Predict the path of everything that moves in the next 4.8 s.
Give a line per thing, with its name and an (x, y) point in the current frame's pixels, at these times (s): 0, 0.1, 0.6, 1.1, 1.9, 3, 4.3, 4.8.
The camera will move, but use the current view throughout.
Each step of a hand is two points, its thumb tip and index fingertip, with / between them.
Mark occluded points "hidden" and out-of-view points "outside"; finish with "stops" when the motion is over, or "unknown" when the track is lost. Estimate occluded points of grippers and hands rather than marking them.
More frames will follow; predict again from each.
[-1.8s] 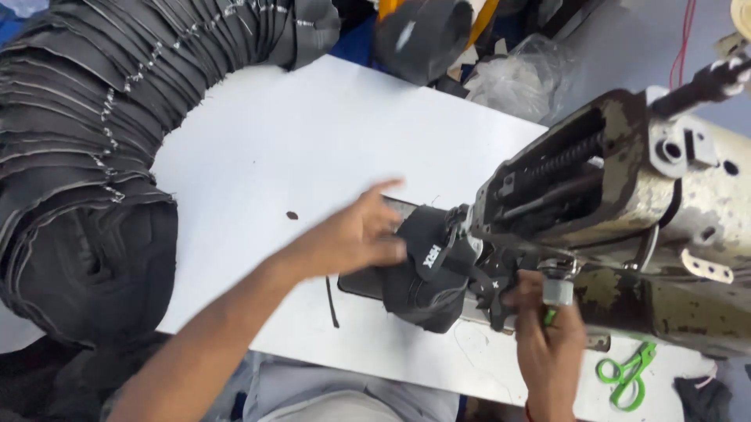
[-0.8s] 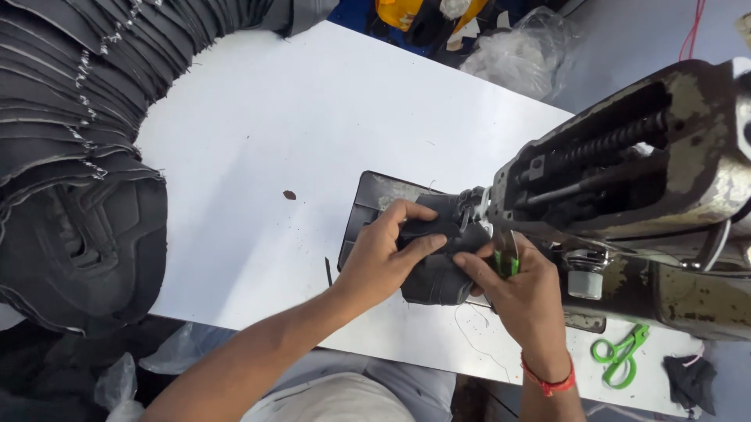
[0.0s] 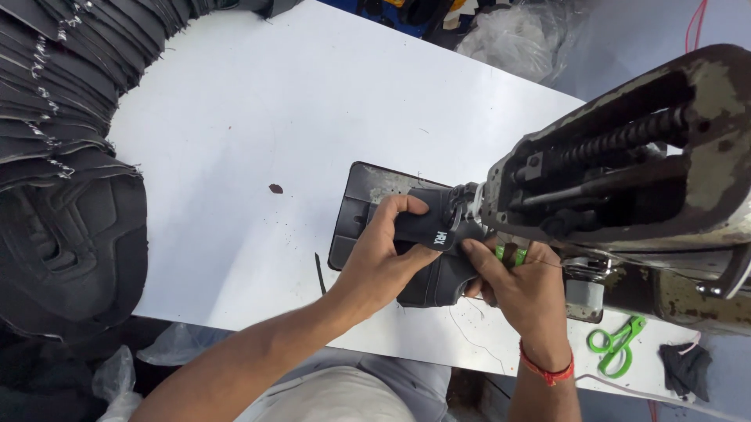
black shoe upper with HRX heel patch: (434, 249) (434, 249) (437, 249) (437, 251) (435, 249) (428, 232) (436, 216) (435, 195)
green-handled thread snips: (509, 252) (509, 252) (530, 281) (523, 262) (515, 255) (504, 246) (454, 325) (480, 281)
left hand: (441, 242)/(426, 214) (442, 242)/(425, 213) (435, 246)/(422, 212) (445, 250)/(424, 211) (446, 250)/(417, 199) (434, 224)/(430, 221) (439, 232)/(427, 182) (444, 215)/(437, 165)
right hand: (470, 246)/(468, 259) (470, 244)/(467, 258) (526, 243)/(503, 251) (481, 250)/(476, 253) (469, 248)/(474, 232) (466, 235)/(460, 247) (429, 292)/(446, 259) (454, 257)/(469, 222)

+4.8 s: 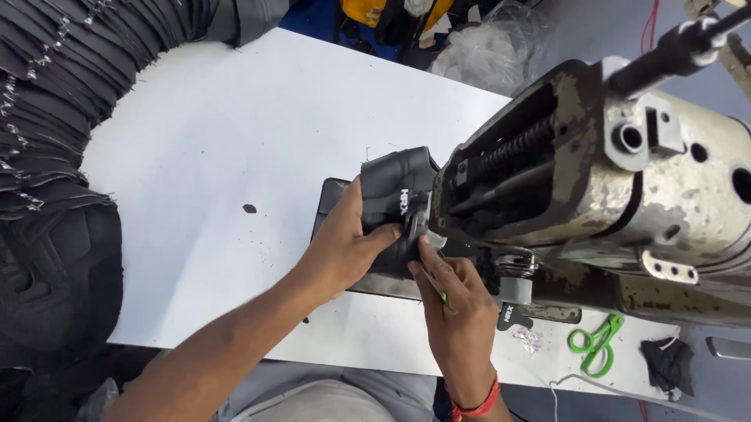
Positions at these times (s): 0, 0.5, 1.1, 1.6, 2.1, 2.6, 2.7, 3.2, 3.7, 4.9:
black shoe upper with HRX heel patch: (397, 211) (402, 206) (379, 228) (376, 244) (385, 246) (386, 248) (388, 242) (404, 231) (409, 204) (397, 190)
green-handled thread snips: (439, 291) (422, 293) (450, 323) (428, 317) (427, 307) (428, 281) (433, 272) (449, 283) (442, 283) hidden
left hand: (402, 229)/(393, 183) (401, 226)/(401, 176) (373, 255)/(374, 297) (400, 327)/(395, 345) (390, 259)/(387, 206) (388, 253)/(396, 212) (388, 252)/(391, 208) (403, 225)/(413, 188) (409, 198)/(432, 178) unknown
right hand: (415, 269)/(425, 235) (406, 276)/(419, 239) (427, 289)/(441, 253) (435, 288)/(423, 255) (443, 287)/(420, 248) (443, 261)/(424, 236) (443, 257)/(427, 234) (450, 262)/(444, 237) (453, 279)/(443, 241) (461, 271)/(465, 252)

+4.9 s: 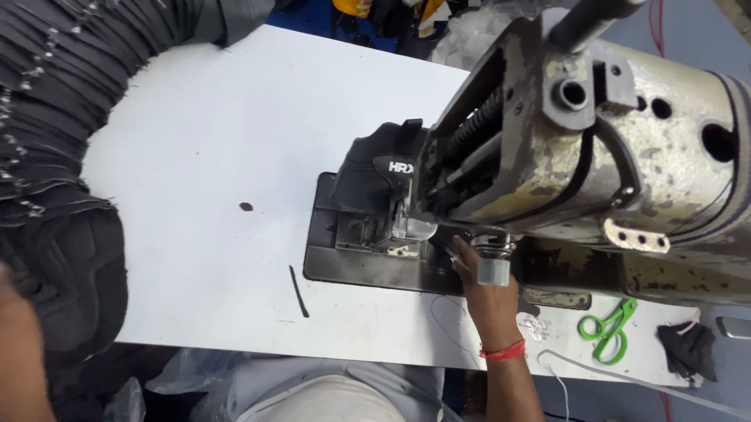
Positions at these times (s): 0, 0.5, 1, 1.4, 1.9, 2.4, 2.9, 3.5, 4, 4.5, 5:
green-handled thread snips: hidden (510, 280) (481, 302) (444, 308) (438, 311) (441, 312) (442, 312) (442, 311) (442, 309) (440, 310) (458, 321)
black shoe upper with strap: (59, 275) (37, 304) (17, 350) (88, 304) (121, 306) (142, 222) (162, 228) (179, 220) (150, 212) stops
black shoe upper with strap: hidden hidden hidden hidden outside outside outside outside outside (64, 299) (322, 292)
black HRX logo patch: hidden hidden (445, 302) (415, 311) (409, 311) (410, 311) (413, 312) (412, 309) (411, 307) (411, 310) (431, 312)
right hand: (461, 261)/(464, 242) (484, 260)/(499, 256) (451, 296)/(460, 280) (420, 307)/(419, 297) (413, 311)/(414, 305) (416, 310)/(418, 303) (418, 311)/(419, 304) (417, 309)/(418, 302) (417, 308)/(418, 300) (418, 311)/(418, 304) (442, 319)/(439, 312)

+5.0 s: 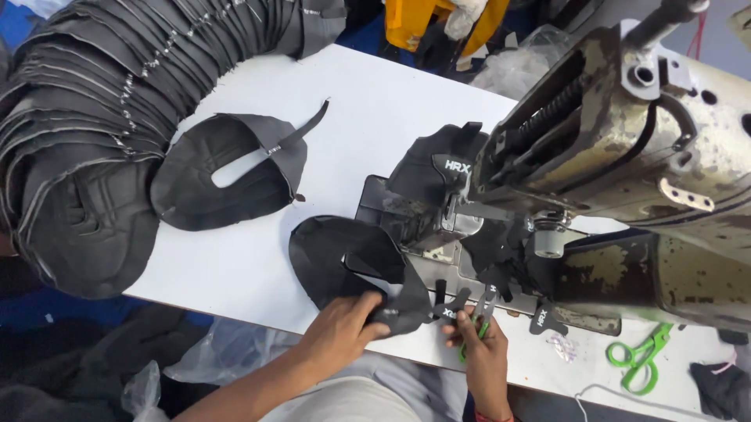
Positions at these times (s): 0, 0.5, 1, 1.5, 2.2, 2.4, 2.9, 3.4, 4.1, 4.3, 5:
green-handled thread snips: (479, 322) (545, 336) (550, 392) (493, 354) (495, 314) (492, 304) (490, 302) (487, 299) (492, 295) (493, 279) (502, 248)
black shoe upper with strap: (358, 272) (442, 327) (433, 314) (434, 309) (433, 313) (427, 308) (427, 307) (423, 304) (422, 296) (422, 282) (428, 234)
black HRX logo patch: (452, 312) (497, 349) (477, 370) (439, 344) (434, 331) (432, 326) (430, 323) (428, 322) (421, 314) (422, 297) (427, 253)
left hand: (385, 332)/(376, 306) (433, 323)/(434, 291) (440, 323)/(432, 294) (442, 323)/(433, 308) (439, 310)/(429, 301) (438, 306)/(426, 298) (436, 301)/(427, 294) (428, 301)/(417, 296) (420, 290)/(411, 282) (422, 274)/(410, 272) (427, 224)/(426, 229)
right hand: (463, 318)/(460, 313) (510, 336)/(506, 333) (502, 363)/(508, 354) (451, 339)/(457, 337) (457, 318)/(467, 278) (441, 322)/(461, 296) (439, 320)/(465, 292) (434, 319)/(464, 292) (441, 317)/(470, 282) (441, 295)/(468, 267) (456, 255)/(468, 238)

